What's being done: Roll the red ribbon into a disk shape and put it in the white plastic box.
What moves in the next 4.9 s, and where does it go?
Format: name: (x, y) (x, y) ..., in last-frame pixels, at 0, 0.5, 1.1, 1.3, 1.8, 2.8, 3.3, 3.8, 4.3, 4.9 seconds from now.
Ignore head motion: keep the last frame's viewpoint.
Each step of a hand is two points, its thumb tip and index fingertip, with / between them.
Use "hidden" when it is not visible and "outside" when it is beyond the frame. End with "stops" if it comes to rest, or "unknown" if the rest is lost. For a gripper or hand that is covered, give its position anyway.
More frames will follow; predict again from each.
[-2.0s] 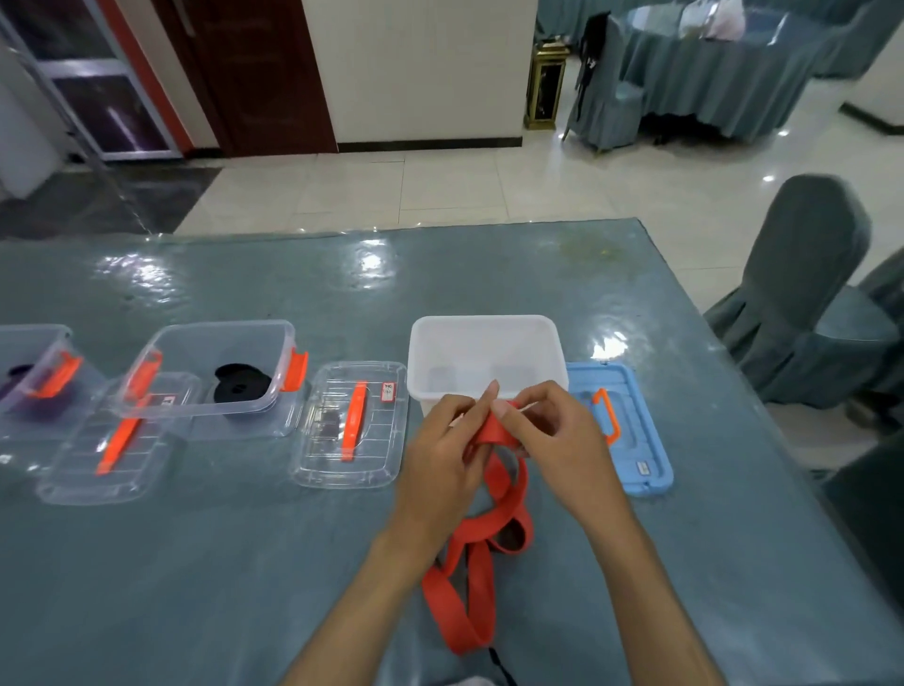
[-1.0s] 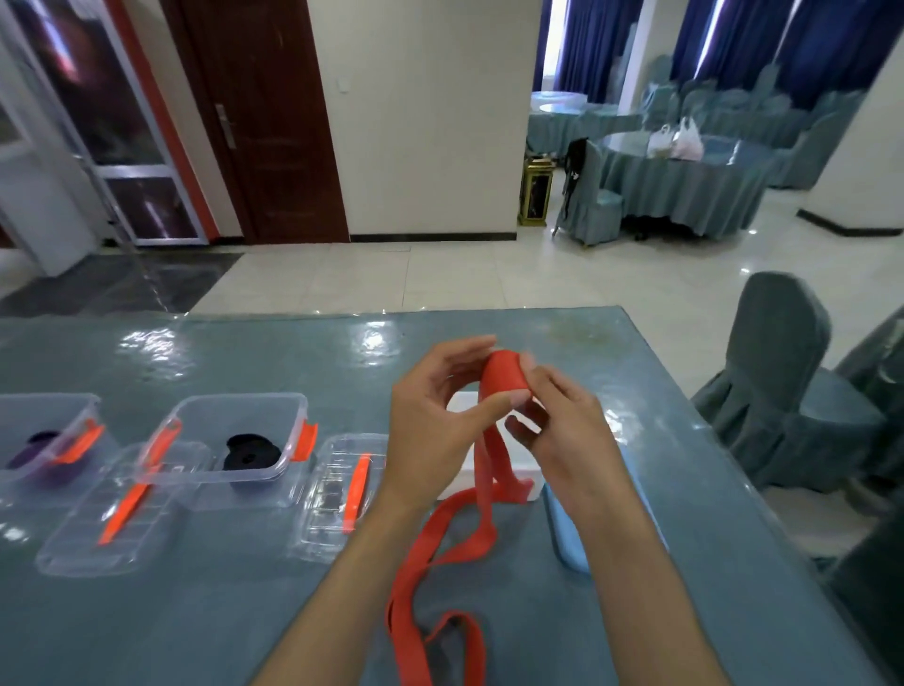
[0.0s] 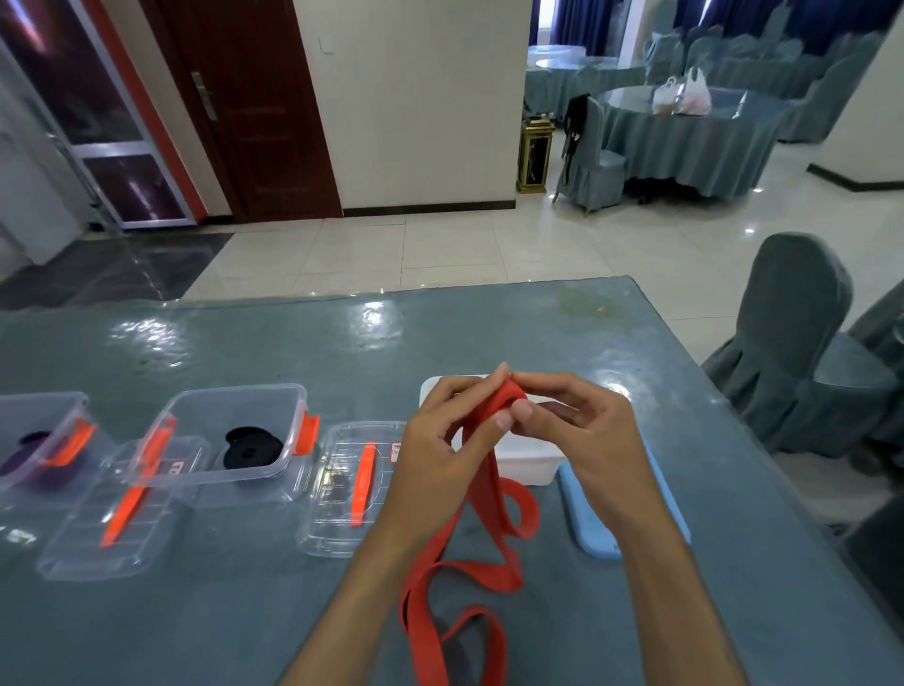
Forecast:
red ribbon: (489, 424) (508, 403) (504, 374) (500, 377) (502, 391) (516, 387) (510, 391) (500, 383) (509, 375) (511, 383)
left hand: (502, 410)/(503, 362) (507, 399)/(507, 364) (502, 382)/(487, 358) (498, 397)/(479, 369) (498, 408)/(495, 368) (517, 403)/(502, 377) (504, 394)/(486, 373) (502, 392)/(480, 336) (502, 391)/(487, 348) (504, 408)/(491, 362)
right hand: (517, 404)/(513, 375) (539, 399)/(536, 386) (528, 371)/(523, 348) (523, 381)/(516, 356) (519, 401)/(519, 396) (540, 392)/(547, 389) (530, 407)/(531, 378) (516, 406)/(520, 370) (520, 402)/(532, 386) (538, 393)/(538, 377)

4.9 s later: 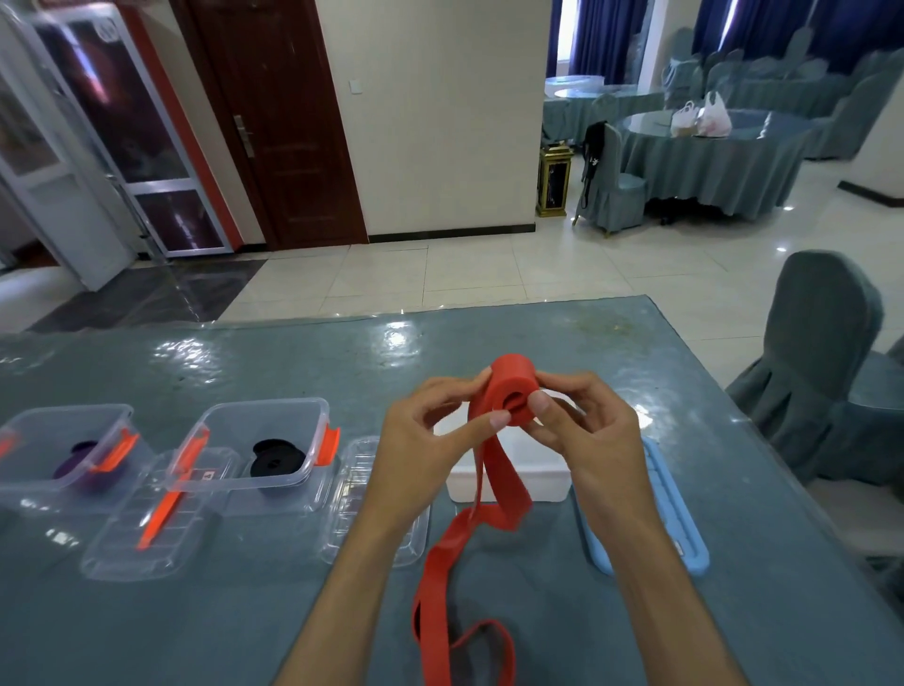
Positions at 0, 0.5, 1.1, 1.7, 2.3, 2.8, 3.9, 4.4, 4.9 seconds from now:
red ribbon: (510, 388) (501, 359) (484, 380) (495, 368) (490, 361) (489, 365) (512, 388) (512, 385) (478, 381)
left hand: (503, 411)/(492, 369) (501, 376)/(470, 341) (475, 373)/(463, 342) (487, 368)/(469, 325) (476, 366)/(449, 338) (476, 376)/(460, 339) (497, 404)/(484, 356) (496, 379)/(485, 347) (452, 374)/(446, 347)
right hand: (534, 397)/(536, 383) (521, 359)/(532, 347) (496, 400)/(519, 396) (500, 399)/(530, 384) (502, 376)/(528, 375) (510, 368)/(529, 386) (533, 378)/(554, 372) (541, 398)/(564, 366) (495, 389)/(520, 360)

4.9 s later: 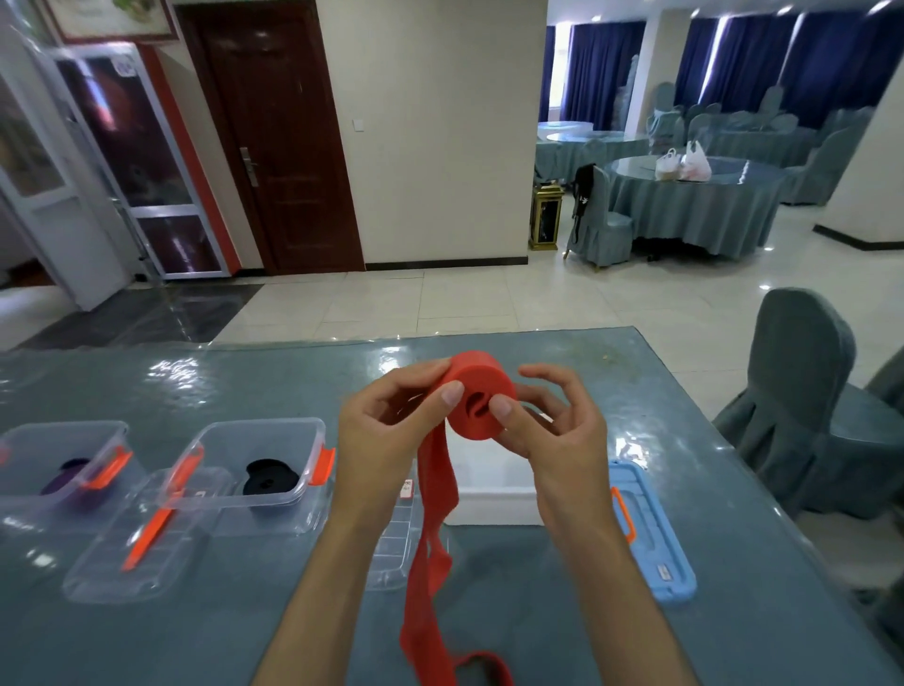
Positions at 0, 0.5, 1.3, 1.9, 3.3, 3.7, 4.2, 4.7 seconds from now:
red ribbon: (476, 395) (474, 408) (480, 419) (485, 404) (480, 313) (487, 330) (463, 361) (472, 368)
left hand: (453, 386)/(447, 363) (447, 405)/(448, 373) (463, 418)/(453, 385) (463, 416)/(460, 382) (458, 291)/(443, 259) (455, 320)/(447, 309) (456, 334)/(446, 317) (455, 351)/(438, 320)
right hand: (491, 401)/(514, 376) (489, 422)/(519, 365) (501, 407)/(521, 414) (506, 400)/(515, 374) (494, 317)/(508, 291) (495, 338)/(519, 299) (454, 381)/(498, 347) (483, 353)/(502, 343)

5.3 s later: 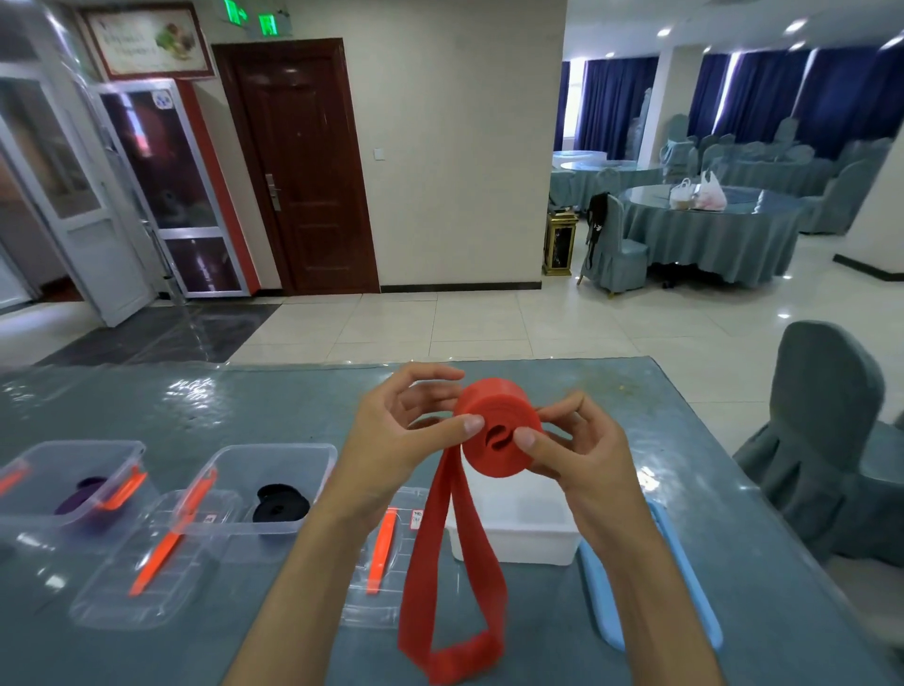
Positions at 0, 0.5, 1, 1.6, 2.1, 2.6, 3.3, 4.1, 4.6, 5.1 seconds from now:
red ribbon: (496, 427) (503, 425) (496, 423) (488, 421) (514, 421) (498, 422) (494, 427) (484, 426) (487, 446) (510, 445)
left hand: (482, 416)/(462, 373) (475, 423)/(465, 393) (470, 436)/(463, 390) (461, 427)/(456, 386) (485, 434)/(477, 388) (480, 420)/(470, 388) (471, 424)/(464, 387) (462, 431)/(455, 399) (470, 442)/(453, 398) (446, 584)/(454, 526)
right hand: (517, 430)/(542, 420) (516, 439)/(538, 371) (508, 437)/(533, 405) (513, 422)/(522, 389) (532, 431)/(542, 395) (505, 451)/(535, 394) (510, 439)/(529, 423) (514, 426)/(529, 396) (510, 428)/(521, 392) (534, 422)/(543, 395)

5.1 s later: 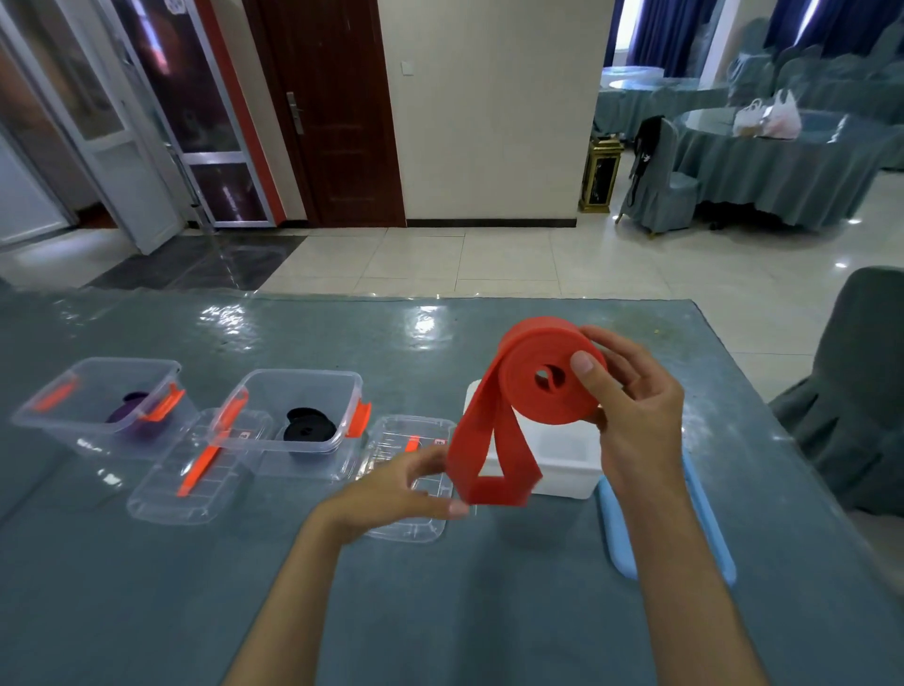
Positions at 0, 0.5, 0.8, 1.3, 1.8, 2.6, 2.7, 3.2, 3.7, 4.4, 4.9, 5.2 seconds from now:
red ribbon: (544, 375) (547, 375) (551, 376) (545, 387) (528, 409) (517, 410) (506, 427) (469, 455) (466, 481) (425, 447) (454, 459) (511, 448)
left hand: (468, 508)/(477, 454) (455, 511)/(451, 491) (402, 469)/(399, 467) (445, 515)/(442, 487) (502, 388)/(508, 351) (491, 405)/(476, 346) (493, 409)/(476, 348) (452, 434)/(433, 406) (443, 468)/(425, 449) (402, 418)/(403, 406) (438, 436)/(422, 427) (480, 444)/(477, 416)
right hand: (574, 351)/(585, 324) (581, 352)/(592, 326) (580, 355)/(593, 333) (562, 370)/(578, 339) (542, 398)/(549, 362) (539, 409)/(561, 391) (527, 429)/(563, 414) (482, 467)/(522, 459) (485, 477)/(520, 471) (435, 447)/(476, 454) (470, 467)/(492, 455) (529, 443)/(542, 420)

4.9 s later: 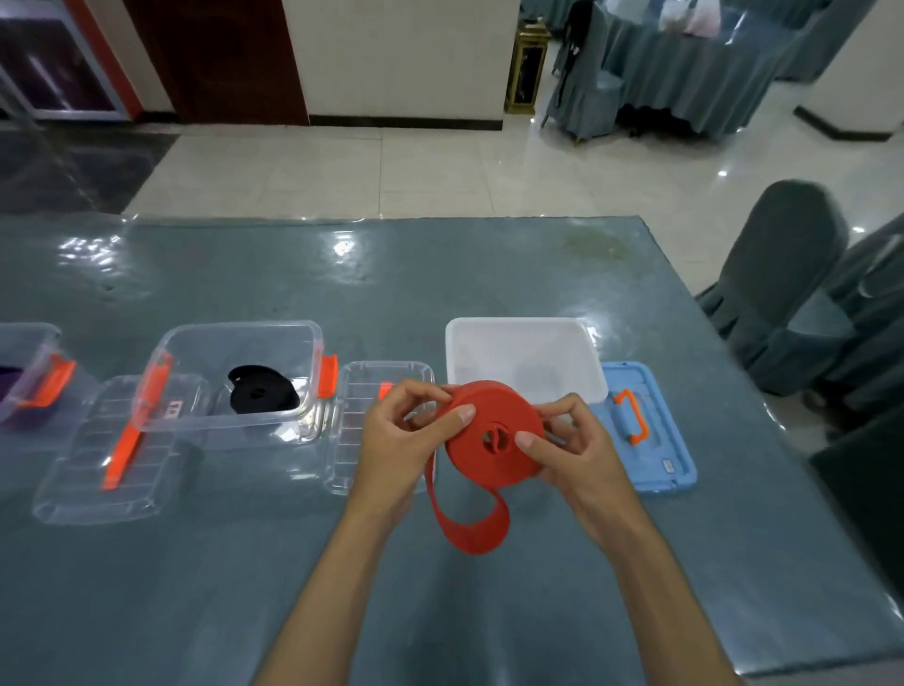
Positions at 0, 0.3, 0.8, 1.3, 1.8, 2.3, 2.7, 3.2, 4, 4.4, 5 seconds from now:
red ribbon: (493, 434) (552, 413) (646, 425) (652, 443) (602, 443) (563, 456) (548, 450) (549, 407) (534, 352) (525, 372) (515, 377)
left hand: (473, 412)/(450, 402) (518, 414)/(509, 381) (627, 414)/(603, 405) (619, 437)/(601, 431) (573, 421)/(555, 434) (537, 422)/(526, 441) (523, 419)/(504, 436) (517, 403)/(493, 394) (510, 342)/(499, 332) (505, 362)/(498, 360) (498, 366)/(492, 365)
right hand: (512, 441)/(533, 423) (577, 408)/(577, 377) (669, 418)/(657, 381) (677, 430)/(685, 436) (636, 423)/(625, 413) (587, 415)/(581, 410) (564, 421)/(557, 403) (573, 393)/(575, 384) (551, 356)/(562, 356) (537, 374)/(546, 369) (526, 384)/(531, 379)

